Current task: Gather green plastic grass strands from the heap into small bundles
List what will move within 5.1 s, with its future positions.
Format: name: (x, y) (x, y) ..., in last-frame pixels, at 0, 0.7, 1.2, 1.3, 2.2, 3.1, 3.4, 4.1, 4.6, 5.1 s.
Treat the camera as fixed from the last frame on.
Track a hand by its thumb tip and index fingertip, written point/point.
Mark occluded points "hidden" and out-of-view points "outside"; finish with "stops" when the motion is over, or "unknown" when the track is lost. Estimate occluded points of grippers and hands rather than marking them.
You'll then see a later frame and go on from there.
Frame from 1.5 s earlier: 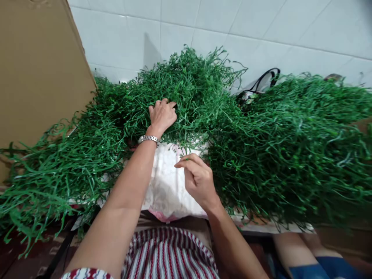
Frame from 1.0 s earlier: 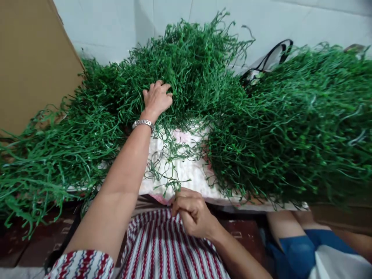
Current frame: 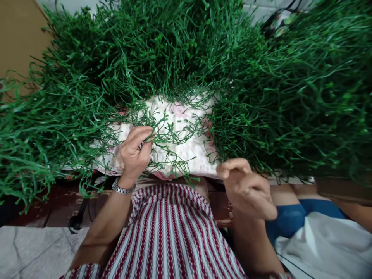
bunch of green plastic grass strands: (167, 143) (167, 139) (166, 128) (162, 136) (168, 134) (161, 144) (161, 144) (161, 133) (165, 134) (177, 120)
left hand: (152, 137)/(156, 132) (162, 137)/(163, 127) (147, 127)/(146, 127) (147, 126)/(146, 126) (145, 133)/(146, 133) (160, 145)/(162, 152) (154, 144)/(156, 155) (157, 140)/(162, 140) (150, 135)/(155, 131) (153, 133)/(159, 132)
right hand: (242, 184)/(232, 192) (170, 144)/(170, 120) (198, 120)/(197, 121) (182, 130)/(179, 130) (176, 138)/(171, 135) (166, 139)/(163, 130) (176, 127)/(173, 131) (169, 135)/(165, 129) (182, 123)/(182, 111) (207, 94)/(211, 80)

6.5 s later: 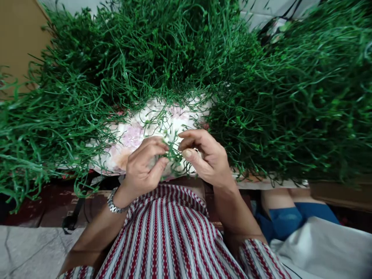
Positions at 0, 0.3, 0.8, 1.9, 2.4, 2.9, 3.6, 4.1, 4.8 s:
bunch of green plastic grass strands: (176, 155) (163, 162) (147, 165) (154, 166) (156, 171) (155, 165) (158, 166) (155, 164) (142, 168)
left hand: (166, 157)/(169, 156) (148, 164)/(143, 165) unknown
right hand: (184, 152)/(180, 136) (191, 151)/(179, 148) (167, 170)/(156, 160) (169, 167)/(166, 166) (160, 166)/(159, 167) (174, 167)/(167, 154) (167, 174)/(165, 175) (173, 174)/(171, 177) (204, 199)/(203, 196)

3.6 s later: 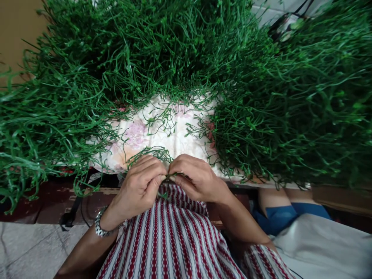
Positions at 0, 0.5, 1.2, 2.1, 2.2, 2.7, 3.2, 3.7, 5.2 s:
bunch of green plastic grass strands: (163, 167) (159, 164) (147, 169) (162, 177) (161, 177) (165, 179) (159, 166) (166, 169) (168, 164)
left hand: (163, 173)/(166, 181) (162, 176)/(161, 187) (148, 192)/(150, 205) (165, 164)/(165, 167) (166, 162)/(163, 165) (164, 165)/(167, 168) (161, 147)/(160, 149) (169, 148)/(164, 150) (165, 134)/(157, 141)
right hand: (173, 176)/(171, 176) (178, 176)/(176, 178) (216, 205)/(212, 200) (162, 176)/(171, 183) (164, 176)/(169, 184) (166, 179)/(174, 190) (204, 162)/(197, 169) (161, 168)/(162, 161) (161, 167)/(168, 177)

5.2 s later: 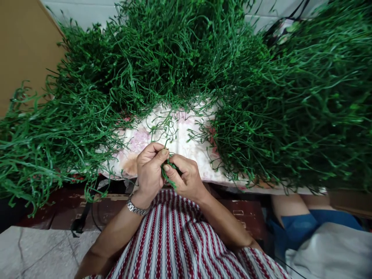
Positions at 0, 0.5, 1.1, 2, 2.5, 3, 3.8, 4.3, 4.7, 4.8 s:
bunch of green plastic grass strands: (169, 170) (164, 158) (168, 160) (171, 155) (174, 161) (174, 167) (177, 198) (179, 223) (177, 195) (177, 188)
left hand: (165, 142)/(158, 149) (162, 137)/(157, 141) (171, 145)/(170, 146) (159, 157)/(163, 158) (165, 161)/(167, 164) (166, 169)/(171, 174) (161, 189)/(162, 202) (158, 225)/(162, 237) (164, 191)/(167, 201) (168, 187)/(168, 194)
right hand: (162, 173)/(170, 183) (191, 182)/(183, 177) (169, 161)/(165, 150) (180, 159)/(176, 146) (172, 163)/(167, 158) (171, 173)/(173, 174) (177, 196)/(182, 199) (187, 225)/(189, 229) (176, 199)/(181, 203) (173, 192)/(181, 197)

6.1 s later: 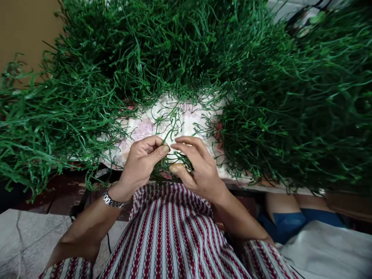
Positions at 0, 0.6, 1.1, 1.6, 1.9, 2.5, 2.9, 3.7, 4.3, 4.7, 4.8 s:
bunch of green plastic grass strands: (169, 164) (172, 156) (164, 161) (163, 165) (172, 159) (166, 155) (172, 154) (180, 154) (177, 165) stops
left hand: (172, 146)/(166, 151) (172, 138)/(165, 146) (161, 131)/(157, 135) (155, 111)/(146, 119) (156, 114)/(150, 124) (146, 123)/(148, 115) (142, 156)/(143, 133) (164, 154)/(168, 154) (168, 155)/(171, 158) (167, 160)/(171, 161) (167, 160)/(171, 162)
right hand: (171, 169)/(172, 149) (174, 154)/(169, 145) (164, 157)/(166, 162) (172, 177)/(173, 183) (187, 156)/(186, 158) (169, 153)/(172, 156) (177, 150)/(181, 153) (187, 146)/(182, 138) (169, 161)/(170, 154) (168, 169)/(173, 164) (167, 170)/(173, 166)

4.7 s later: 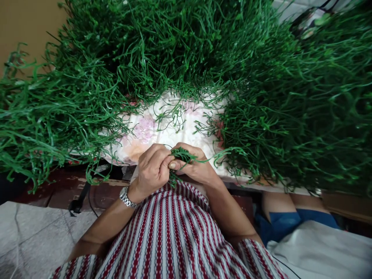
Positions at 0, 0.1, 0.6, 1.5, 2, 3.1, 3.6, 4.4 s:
bunch of green plastic grass strands: (179, 161) (179, 161) (176, 163) (172, 163) (170, 164) (163, 180) (169, 172) (177, 159)
left hand: (168, 156)/(173, 157) (169, 156)/(173, 157) (168, 156)/(169, 157) (170, 162)/(168, 160) (164, 164)/(165, 173) (145, 163)/(149, 166) unknown
right hand: (169, 164)/(174, 160) (169, 165)/(174, 161) (170, 159)/(178, 160) (170, 160)/(174, 166) (171, 164)/(171, 165) (203, 170)/(195, 172) unknown

